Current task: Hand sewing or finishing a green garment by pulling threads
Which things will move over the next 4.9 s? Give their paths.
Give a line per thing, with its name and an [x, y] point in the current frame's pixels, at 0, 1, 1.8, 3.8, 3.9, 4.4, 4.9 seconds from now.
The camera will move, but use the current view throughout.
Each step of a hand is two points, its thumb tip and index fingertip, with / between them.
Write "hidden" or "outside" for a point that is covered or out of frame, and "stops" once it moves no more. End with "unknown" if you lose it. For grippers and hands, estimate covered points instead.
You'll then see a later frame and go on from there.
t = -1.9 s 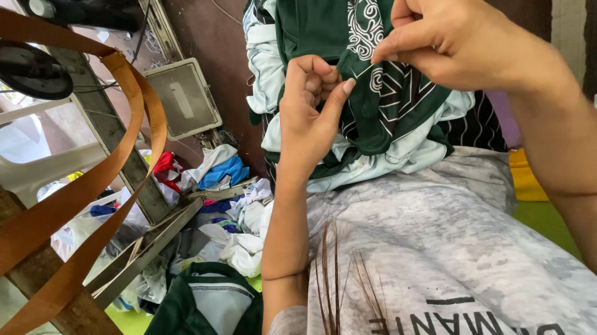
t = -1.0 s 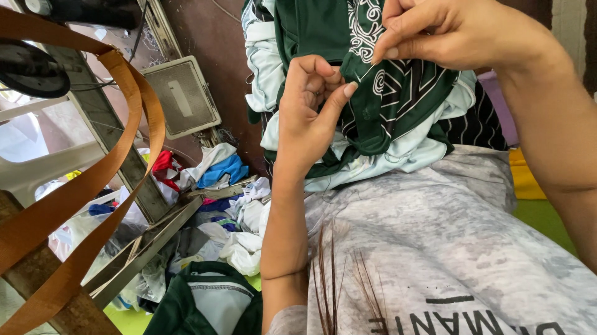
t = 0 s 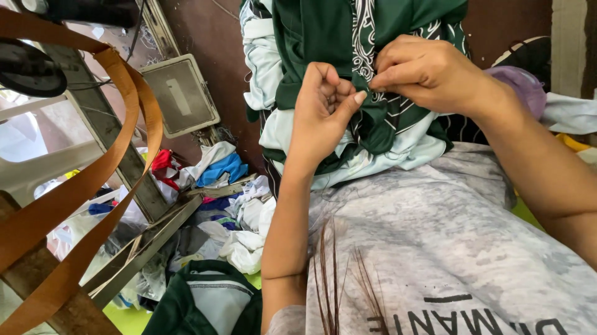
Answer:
green jersey with white pattern: [364, 58] [375, 56] [385, 54] [379, 60] [377, 60] [372, 62] [372, 61]
sewing needle with thread: [369, 88] [391, 83] [398, 81] [466, 72] [411, 76] [380, 76] [381, 84]
left hand: [362, 94]/[337, 87] [386, 90]/[352, 87] [383, 96]/[345, 92] [347, 88]/[319, 91] [347, 91]/[320, 94] [352, 93]/[323, 94] [357, 97]/[328, 92]
right hand: [378, 81]/[372, 84] [394, 79]/[392, 81] [405, 73]/[406, 72] [481, 74]/[450, 68] [467, 67]/[431, 65] [422, 63]/[401, 67] [407, 65]/[393, 69]

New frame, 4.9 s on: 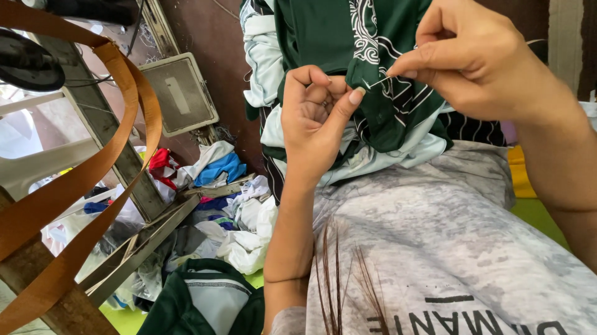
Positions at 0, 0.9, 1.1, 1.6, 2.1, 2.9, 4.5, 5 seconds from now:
sewing needle with thread: [379, 82] [377, 90] [385, 89] [385, 88] [394, 66] [425, 43] hidden hidden
left hand: [355, 94]/[326, 88] [368, 95]/[342, 91] [377, 92]/[351, 88] [377, 93]/[357, 90] [373, 90]/[337, 85] [373, 88]/[341, 90] [345, 80]/[313, 91] [336, 77]/[307, 86]
right hand: [404, 62]/[391, 67] [383, 85]/[380, 85] [392, 79]/[387, 82] [392, 81]/[387, 80] [405, 64]/[402, 60] [434, 37]/[433, 34] unknown

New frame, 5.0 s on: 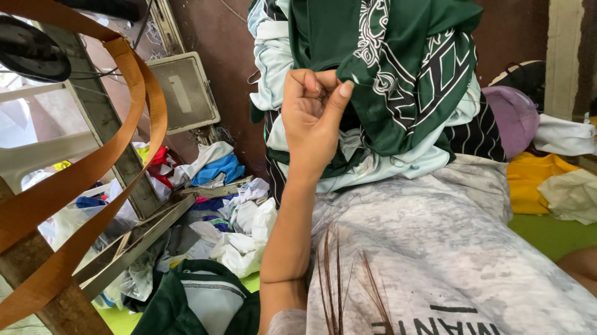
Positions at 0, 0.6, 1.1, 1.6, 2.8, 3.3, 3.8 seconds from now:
sewing needle with thread: hidden [449, 86] [398, 84] [395, 86] [394, 97] [404, 86] [404, 73]
left hand: [345, 82]/[315, 89] [358, 89]/[329, 92] [366, 95]/[336, 94] [366, 95]/[339, 91] [384, 101]/[362, 97] [391, 96]/[360, 91] [389, 93]/[352, 93]

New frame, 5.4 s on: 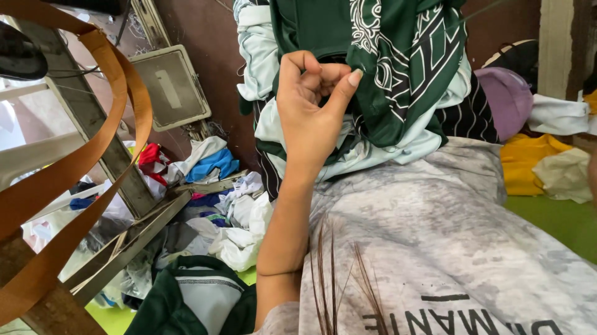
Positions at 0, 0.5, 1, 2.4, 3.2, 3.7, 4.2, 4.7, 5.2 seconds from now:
left hand: [354, 76]/[319, 77] [347, 75]/[313, 76] [351, 65]/[320, 61] [341, 64]/[327, 50] [343, 65]/[328, 54] [341, 65]/[328, 53] [339, 68]/[325, 53] [342, 69]/[324, 56] [346, 69]/[325, 54]

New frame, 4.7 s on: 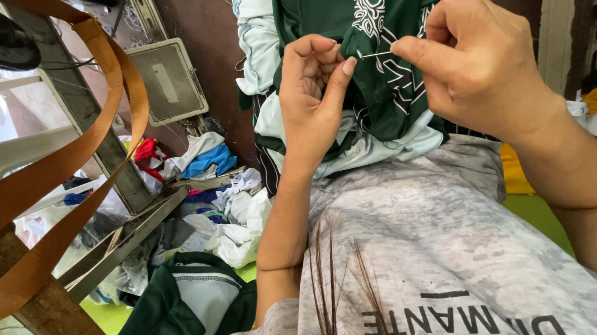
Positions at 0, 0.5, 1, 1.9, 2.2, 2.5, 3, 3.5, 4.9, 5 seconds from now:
green jersey with white pattern: [371, 48] [371, 48] [372, 49] [372, 49] [372, 49] [373, 49] [372, 49] [376, 50] [377, 53] [384, 51]
sewing needle with thread: [377, 54] [377, 53] [378, 52] [377, 55] [379, 55] [379, 54] [380, 59] [387, 69] [396, 75] [404, 72]
left hand: [348, 63]/[331, 50] [353, 64]/[331, 47] [349, 64]/[326, 42] [353, 66]/[331, 40] [353, 67]/[332, 40] [359, 67]/[335, 39] [358, 71]/[337, 42] [367, 81]/[346, 49] [386, 78]/[369, 59] [396, 76]/[380, 63]
right hand: [422, 41]/[405, 51] [423, 38]/[402, 49] [438, 44]/[403, 50] [417, 35]/[394, 43] [421, 33]/[398, 43] [414, 35]/[401, 45] [400, 45]/[395, 48] [404, 59]/[397, 56] [398, 69]/[395, 69] [404, 68]/[404, 65]

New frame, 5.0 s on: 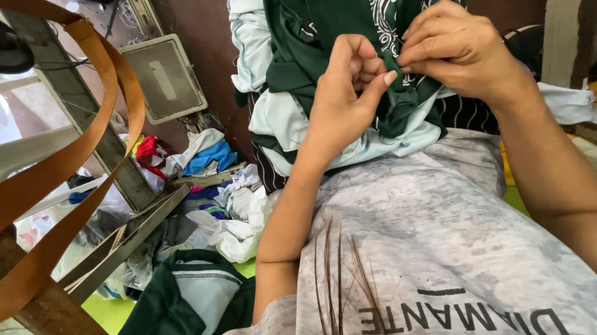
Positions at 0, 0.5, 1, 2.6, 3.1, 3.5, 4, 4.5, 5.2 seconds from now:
green jersey with white pattern: [377, 48] [386, 42] [393, 32] [384, 36] [386, 43] [385, 39] [381, 42] [375, 42] [375, 43]
sewing needle with thread: [399, 69] [408, 62] [412, 49] hidden hidden hidden [388, 44] [383, 45] [383, 48]
left hand: [390, 74]/[372, 61] [401, 67]/[376, 60] [407, 67]/[363, 61] [365, 58]/[333, 55] [370, 66]/[332, 64] [356, 61]/[327, 52] [353, 58]/[328, 47] [351, 59]/[325, 46] [356, 62]/[331, 47]
right hand: [400, 64]/[400, 62] [409, 60]/[407, 56] [419, 31]/[417, 37] unknown

